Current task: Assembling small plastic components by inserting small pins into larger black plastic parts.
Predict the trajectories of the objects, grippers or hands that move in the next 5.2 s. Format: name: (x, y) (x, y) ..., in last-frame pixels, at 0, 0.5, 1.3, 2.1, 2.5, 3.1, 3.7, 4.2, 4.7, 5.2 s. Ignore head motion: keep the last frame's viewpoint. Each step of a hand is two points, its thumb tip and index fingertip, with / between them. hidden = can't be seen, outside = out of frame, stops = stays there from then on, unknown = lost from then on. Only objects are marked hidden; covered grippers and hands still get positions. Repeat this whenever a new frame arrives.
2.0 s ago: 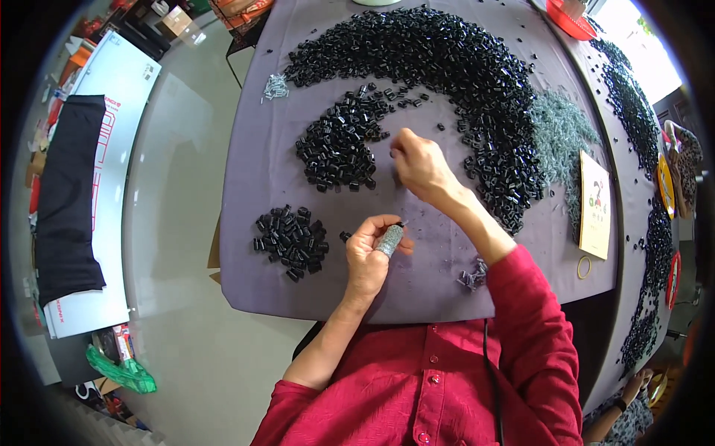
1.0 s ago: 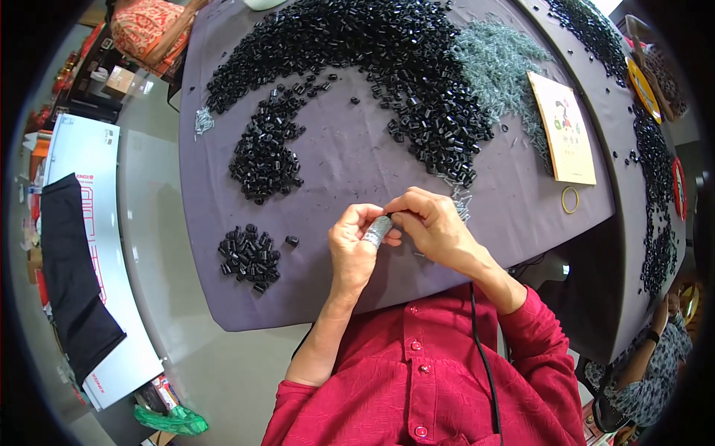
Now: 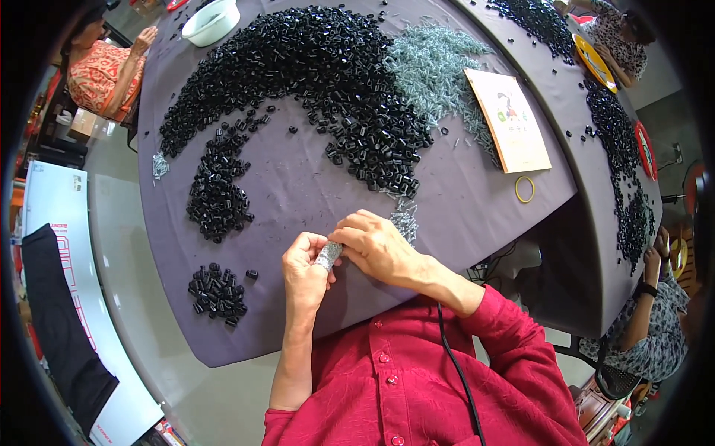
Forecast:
black plastic cap: (293, 129) (293, 129) (293, 129) (293, 129) hidden hidden (356, 252) (352, 251) (338, 242) (333, 240)
small grey pin: hidden hidden hidden hidden hidden (381, 225) (362, 248) (356, 243) (350, 238) (344, 234)
left hand: (331, 247)/(331, 246) (332, 249)/(332, 251) (285, 266)/(282, 261) (295, 145)/(290, 130) (288, 142)/(286, 138) (288, 179)/(293, 170) (351, 255)/(358, 244) (350, 255)/(356, 245) (338, 246)/(339, 235) (334, 243)/(334, 235)
right hand: (345, 252)/(334, 237) (343, 247)/(349, 247) (388, 279)/(384, 273) (384, 247)/(377, 237) (383, 247)/(374, 241) (390, 232)/(384, 228) (373, 247)/(364, 243) (365, 250)/(365, 243) (387, 189)/(373, 180) (361, 226)/(352, 216)

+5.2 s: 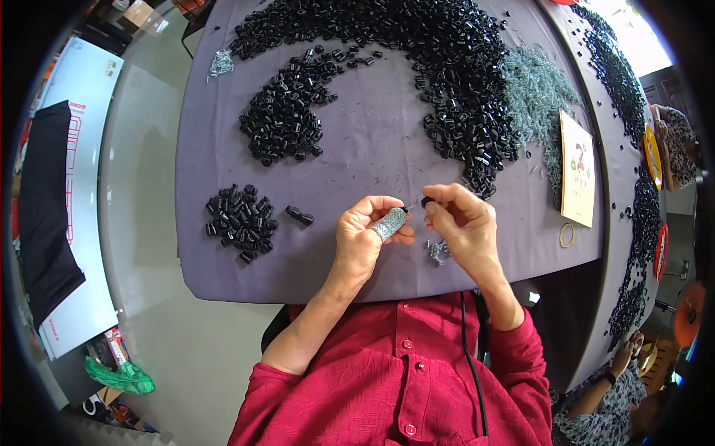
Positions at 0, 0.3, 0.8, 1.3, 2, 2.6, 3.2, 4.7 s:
black plastic cap: (428, 202) (420, 208) (412, 211) (413, 212) hidden hidden hidden hidden
left hand: (396, 212)/(399, 204) (397, 215)/(403, 206) (398, 215)/(406, 208) (394, 216)/(405, 209) (391, 218)/(401, 207) (392, 216)/(393, 218) (394, 226)/(402, 218) (331, 101)/(332, 100)
right hand: (432, 206)/(427, 193) (422, 212)/(419, 200) (415, 215)/(412, 205) (414, 217)/(411, 205) (413, 222)/(404, 208) (409, 223)/(405, 217) (455, 201)/(451, 193) (451, 205)/(444, 194)

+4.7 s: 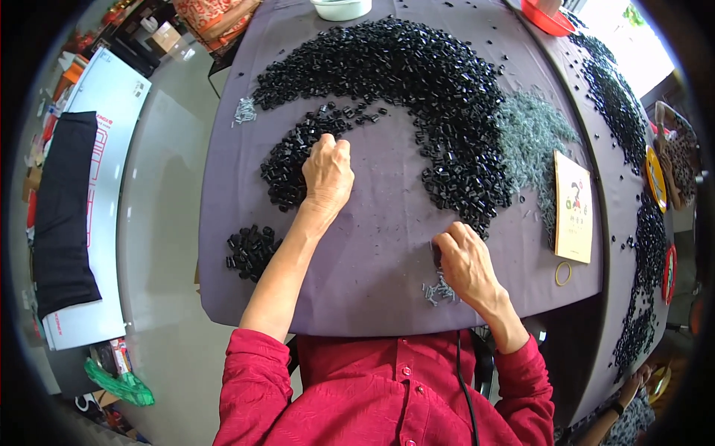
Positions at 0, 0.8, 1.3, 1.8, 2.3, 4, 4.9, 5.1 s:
black plastic cap: hidden hidden hidden (439, 205) (431, 238) hidden hidden hidden
left hand: (341, 155)/(342, 154) (400, 254)/(410, 246) (400, 258)/(408, 250) (402, 253)/(408, 247) (403, 245)/(407, 235) (403, 258)/(401, 258) (342, 254)/(340, 253) (318, 237)/(317, 234)
right hand: (447, 251)/(440, 241) (420, 255)/(420, 244) (421, 259)/(423, 243) (451, 207)/(444, 201) (432, 239)/(424, 231) (413, 271)/(408, 250) (431, 250)/(434, 245) (434, 251)/(437, 247)

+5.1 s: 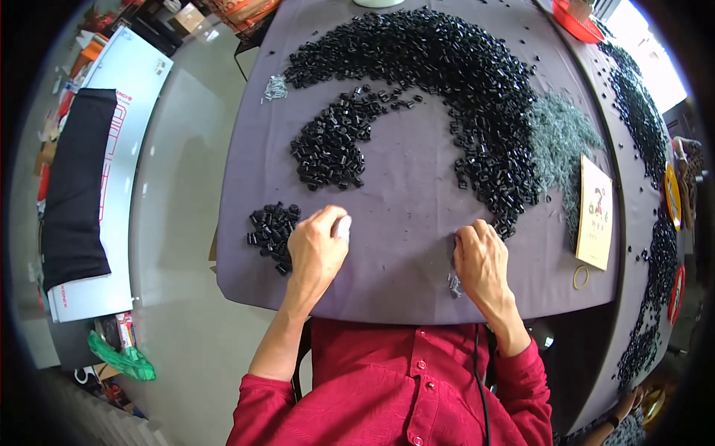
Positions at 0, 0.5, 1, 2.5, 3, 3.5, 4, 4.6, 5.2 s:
black plastic cap: hidden hidden hidden (432, 244) (433, 245) (428, 236) (420, 228) (420, 227) hidden
black plastic cap: hidden hidden hidden hidden hidden (462, 183) (452, 200) (439, 220) (422, 232)
small grey pin: hidden hidden hidden (437, 241) (438, 244) (432, 235) (426, 226) (425, 225) hidden
left hand: (345, 218)/(344, 215) (371, 139)/(363, 136) (388, 179)/(392, 171) (425, 246)/(433, 236) (424, 246)/(433, 234) (420, 240)/(424, 229) (414, 230)/(415, 222) stops
right hand: (460, 241)/(463, 237) (460, 247)/(465, 241) (461, 238)/(465, 233) (445, 244)/(442, 236) (449, 248)/(442, 237) (434, 238)/(437, 230) (466, 193)/(459, 182) (440, 225)/(438, 214) (428, 235)/(425, 225)

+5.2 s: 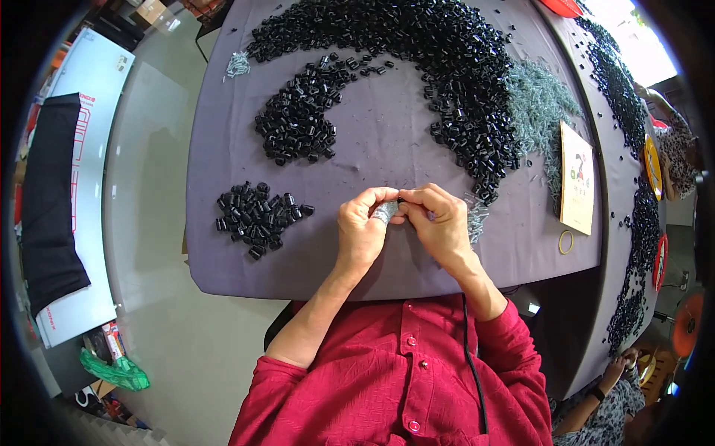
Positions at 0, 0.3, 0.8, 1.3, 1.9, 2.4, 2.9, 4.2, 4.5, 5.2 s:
black plastic cap: hidden hidden hidden hidden hidden hidden hidden hidden (399, 196) (371, 199)
small grey pin: hidden hidden hidden hidden hidden hidden hidden (418, 191) (406, 194) (362, 189)
left hand: (390, 203)/(399, 194) (388, 214)/(394, 208) (383, 218)/(384, 218) (388, 224)/(391, 217) (312, 207)/(311, 202) (339, 150)/(333, 127) (329, 158)/(329, 146) (363, 161)/(370, 159) (390, 195)/(397, 189) (365, 203)/(371, 194)
right hand: (407, 205)/(403, 194) (404, 225)/(396, 198) (398, 232)/(386, 204) (470, 205)/(462, 197) (478, 198)/(476, 197) (475, 201)/(477, 195) (474, 199)/(475, 191) (432, 200)/(425, 196) (420, 200)/(413, 194) (382, 202)/(382, 189)

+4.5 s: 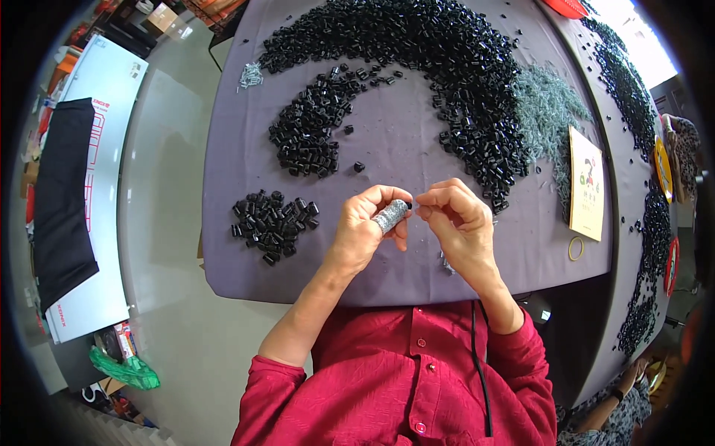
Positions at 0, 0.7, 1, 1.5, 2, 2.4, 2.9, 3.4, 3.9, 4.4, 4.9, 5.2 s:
black plastic cap: (409, 205) (382, 207) (353, 199) (372, 203) hidden hidden hidden hidden hidden hidden hidden hidden
black plastic cap: (359, 166) (359, 166) (360, 164) (388, 188) (390, 211) hidden hidden hidden hidden hidden hidden hidden
small grey pin: (416, 203) (373, 198) (359, 196) (376, 199) hidden hidden hidden hidden hidden hidden hidden hidden
left hand: (400, 204)/(408, 198) (376, 212)/(382, 203) (347, 204)/(349, 194) (368, 208)/(370, 198) (382, 216)/(389, 209) (385, 221)/(392, 214) (395, 223)/(394, 218) (396, 232)/(395, 236) (389, 233)/(402, 225) (329, 220)/(326, 217) (353, 135)/(352, 134) (358, 115)/(354, 112)
right hand: (429, 209)/(422, 203) (393, 210)/(392, 198) (371, 166)/(365, 157) (389, 185)/(387, 179) (396, 212)/(393, 206) (397, 221)/(397, 214) (409, 233)/(400, 220) (407, 237)/(402, 232) (419, 237)/(419, 230) (475, 219)/(477, 220) (478, 214)/(479, 211) (479, 213)/(481, 207)

